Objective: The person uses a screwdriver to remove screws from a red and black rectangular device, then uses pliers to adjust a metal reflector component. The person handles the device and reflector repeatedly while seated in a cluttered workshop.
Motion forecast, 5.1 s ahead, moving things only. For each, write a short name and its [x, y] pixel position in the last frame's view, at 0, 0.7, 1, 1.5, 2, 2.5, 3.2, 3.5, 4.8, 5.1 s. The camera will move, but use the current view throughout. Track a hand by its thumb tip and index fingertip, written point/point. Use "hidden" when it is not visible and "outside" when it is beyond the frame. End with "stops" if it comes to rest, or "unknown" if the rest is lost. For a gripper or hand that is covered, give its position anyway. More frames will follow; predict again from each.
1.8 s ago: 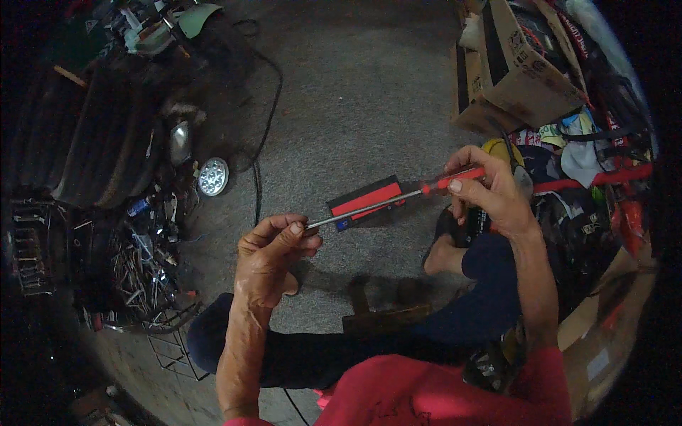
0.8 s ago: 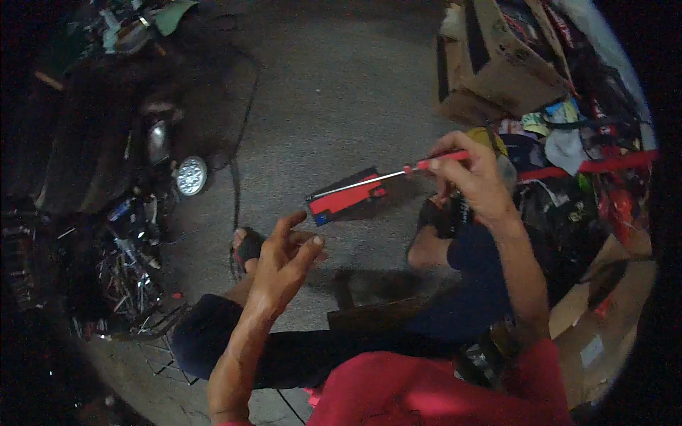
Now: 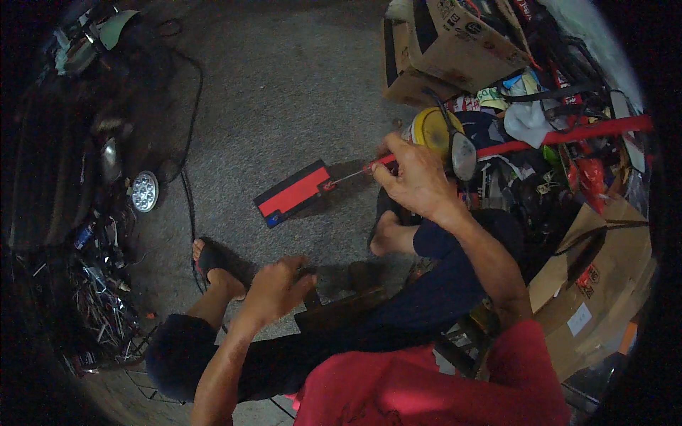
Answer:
red-handled screwdriver: [362, 171] [363, 173] [361, 173] [360, 175] [357, 175] [358, 177] [358, 180] [358, 176] [352, 179] [342, 183]
left hand: [312, 282]/[305, 266] [338, 213]/[323, 188] [341, 214]/[323, 185] [344, 217]/[325, 186] [343, 215]/[323, 185] [347, 218]/[327, 187] [353, 219]/[331, 190] [349, 216]/[326, 187] stops
right hand: [378, 168]/[386, 155] [378, 172]/[388, 157] [374, 172]/[384, 159] [370, 177]/[382, 164] [365, 176]/[370, 162] [368, 178]/[377, 166] [371, 180]/[378, 167] [366, 178]/[377, 167] [360, 182]/[367, 169] [355, 188]/[356, 173]

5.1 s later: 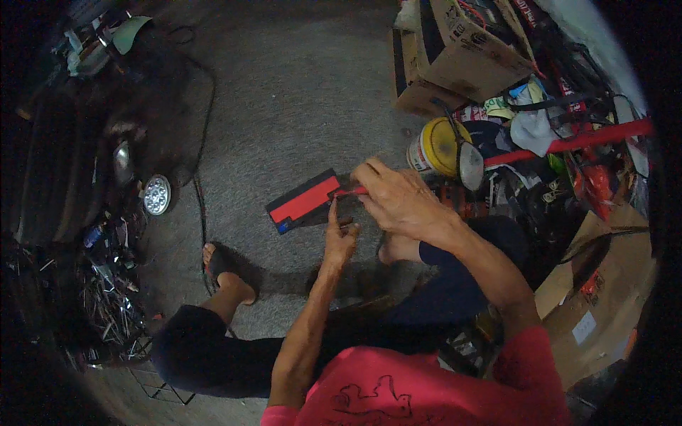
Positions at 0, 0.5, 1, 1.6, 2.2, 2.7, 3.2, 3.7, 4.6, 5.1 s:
left hand: [358, 225]/[334, 197] [353, 229]/[334, 199] [350, 233]/[329, 204] [345, 233]/[323, 209] [343, 232]/[322, 211] [343, 235]/[323, 214] [344, 233]/[326, 214] [346, 236]/[328, 218] [345, 238]/[335, 225] [328, 252]/[318, 238]
right hand: [364, 196]/[366, 182] [353, 186]/[369, 175] [352, 187]/[361, 171] [344, 189]/[355, 169] [346, 185]/[358, 170] [349, 189]/[358, 171] [350, 185]/[362, 170] [348, 186]/[361, 173] [345, 180]/[353, 163] [339, 182]/[345, 163]

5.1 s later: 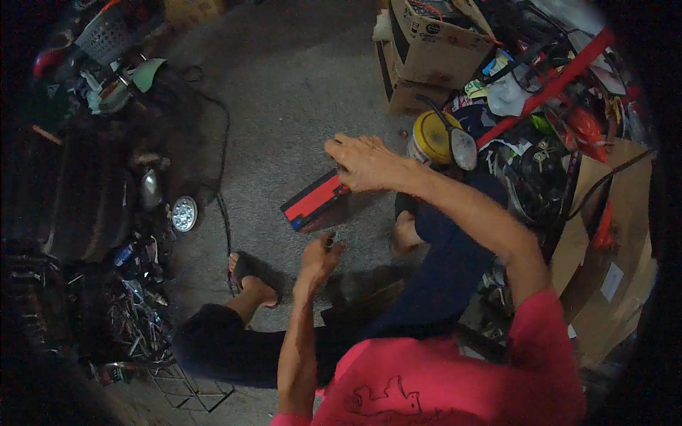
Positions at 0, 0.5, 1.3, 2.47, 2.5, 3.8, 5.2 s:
left hand: [340, 245]/[331, 234] [195, 331]/[177, 326] [196, 334]/[183, 333] [193, 328]/[182, 332] [190, 328]/[181, 331] [295, 230]/[294, 218] [236, 291]/[224, 271]
right hand: [336, 171]/[339, 155] [336, 164]/[332, 149] [335, 169]/[334, 154] [335, 179]/[338, 162] [334, 180]/[338, 163] [340, 175]/[339, 155] [346, 161]/[345, 150]

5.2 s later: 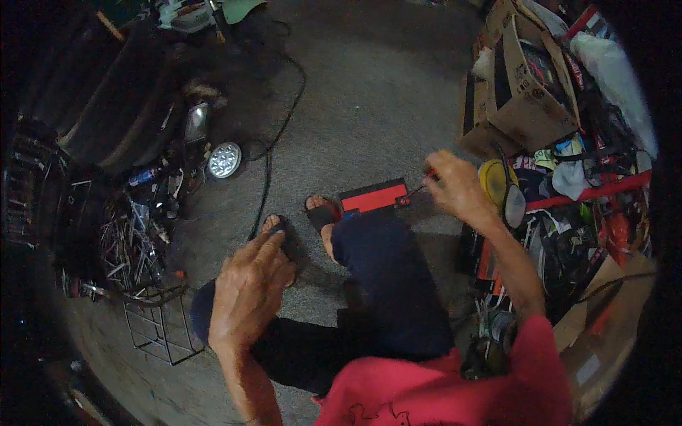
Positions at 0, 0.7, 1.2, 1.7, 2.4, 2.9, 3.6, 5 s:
red-handled screwdriver: [422, 186] [433, 154] [449, 178] [422, 187] [358, 212] [349, 214] [343, 206] hidden
rectangular metal headlight reflector: [196, 121] [196, 121] [196, 121] [196, 121] [200, 124] [196, 123] [204, 135] [274, 161]
left hand: [287, 268]/[280, 243] [311, 261]/[301, 240] [303, 267]/[289, 248] [267, 271]/[276, 245] [208, 144]/[186, 135] [197, 146]/[184, 128] [193, 152]/[195, 145] [258, 204]/[268, 193]
right hand: [430, 179]/[434, 169] [450, 152]/[456, 140] [461, 173]/[471, 163] [421, 182]/[428, 184] [373, 218]/[376, 222] [354, 227]/[367, 228] [342, 225]/[355, 223] [303, 191]/[311, 182]

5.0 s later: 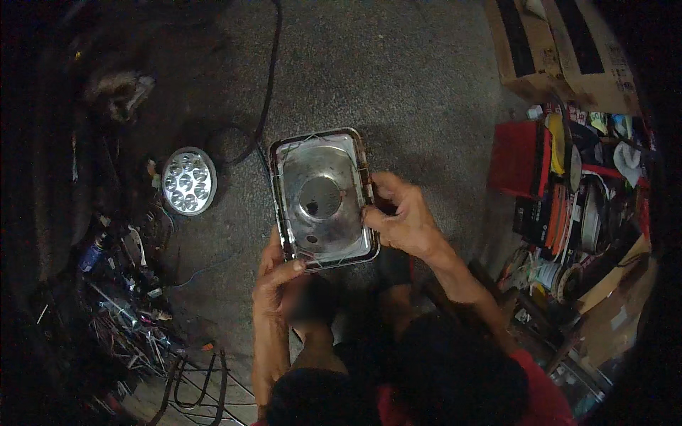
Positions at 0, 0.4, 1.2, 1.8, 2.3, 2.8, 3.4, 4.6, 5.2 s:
rectangular metal headlight reflector: [323, 198] [333, 201] [318, 198] [330, 205] [335, 193] [368, 167] [378, 165] [337, 191] [337, 191]
yellow-handled long-nose pliers: hidden hidden hidden hidden hidden [118, 328] [124, 321] [155, 304] [390, 201]
left hand: [298, 265]/[290, 222] [326, 258]/[306, 217] [314, 259]/[294, 217] [336, 245]/[316, 213] [336, 237]/[322, 212] [188, 283]/[192, 274] [124, 338]/[122, 339] [159, 307]/[166, 304] [338, 243]/[336, 242]
right hand: [367, 213]/[364, 184] [374, 218]/[377, 183] [359, 240]/[367, 173] [374, 227]/[373, 203] [376, 205]/[368, 187] [408, 193]/[403, 180] [404, 172]/[404, 160] [352, 248]/[351, 228] [382, 206]/[371, 215]

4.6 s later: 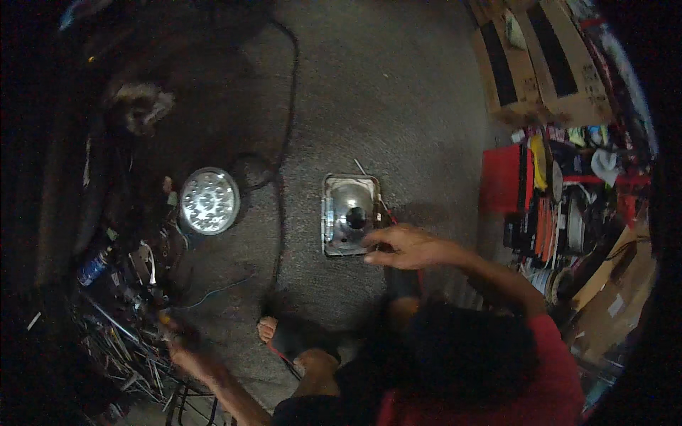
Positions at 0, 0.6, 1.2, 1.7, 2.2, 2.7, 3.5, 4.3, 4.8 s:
rectangular metal headlight reflector: [351, 214] [351, 214] [341, 219] [344, 242] [348, 252] [352, 254] [335, 262] [338, 261] [341, 258]
yellow-handled long-nose pliers: [165, 322] [401, 219] [398, 228] [389, 225] [435, 203] [414, 210] [393, 240] [395, 197] [382, 198]
left hand: [170, 325]/[175, 323] [355, 258]/[351, 259] [317, 222]/[311, 214] [332, 263]/[329, 240] [315, 287]/[310, 254] [318, 298]/[317, 263] [287, 243]/[304, 241] [299, 253]/[301, 240] [304, 252]/[304, 238]
right hand: [368, 263]/[364, 246] [392, 224]/[382, 233] [389, 238]/[387, 241] [384, 244]/[382, 245] [433, 235]/[421, 231] [411, 260]/[402, 234] [392, 286]/[389, 256] [380, 242]/[390, 215] [376, 234]/[388, 212]

